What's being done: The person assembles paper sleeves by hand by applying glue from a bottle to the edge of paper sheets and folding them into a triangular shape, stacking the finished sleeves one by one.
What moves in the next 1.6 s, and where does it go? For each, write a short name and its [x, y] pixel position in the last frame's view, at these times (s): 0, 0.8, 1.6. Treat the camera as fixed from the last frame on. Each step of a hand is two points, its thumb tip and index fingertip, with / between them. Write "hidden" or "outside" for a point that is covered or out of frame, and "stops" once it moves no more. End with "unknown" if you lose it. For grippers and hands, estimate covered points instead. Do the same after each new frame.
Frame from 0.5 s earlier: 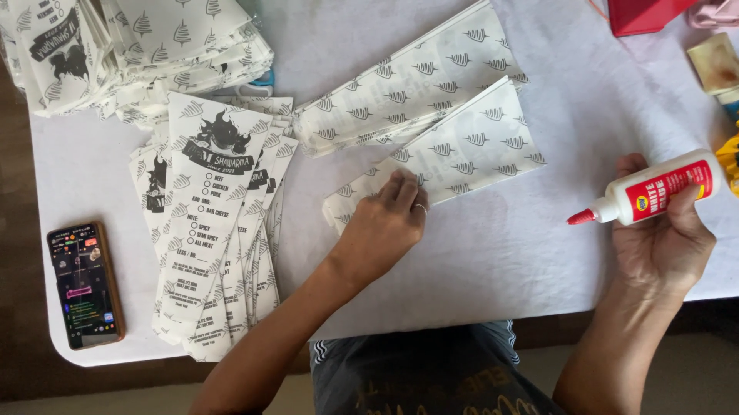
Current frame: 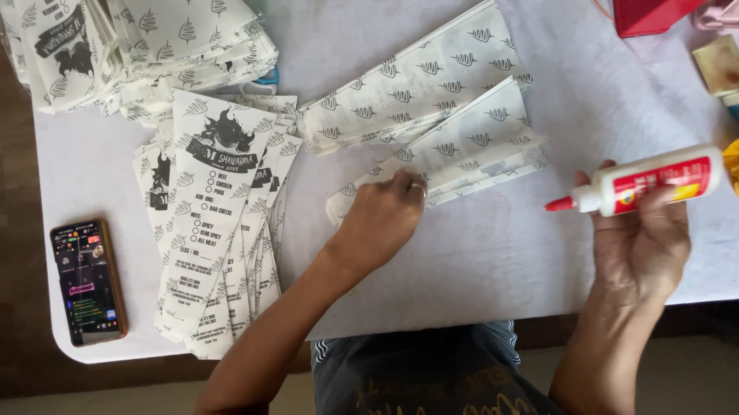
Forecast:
white glue bottle with red nozzle: [652, 182] [527, 178] [612, 157]
left hand: [390, 194]/[409, 194] [413, 170]/[410, 172] [414, 165]/[409, 172]
right hand: [660, 189]/[663, 159] [506, 187]/[549, 177] [593, 158]/[626, 159]

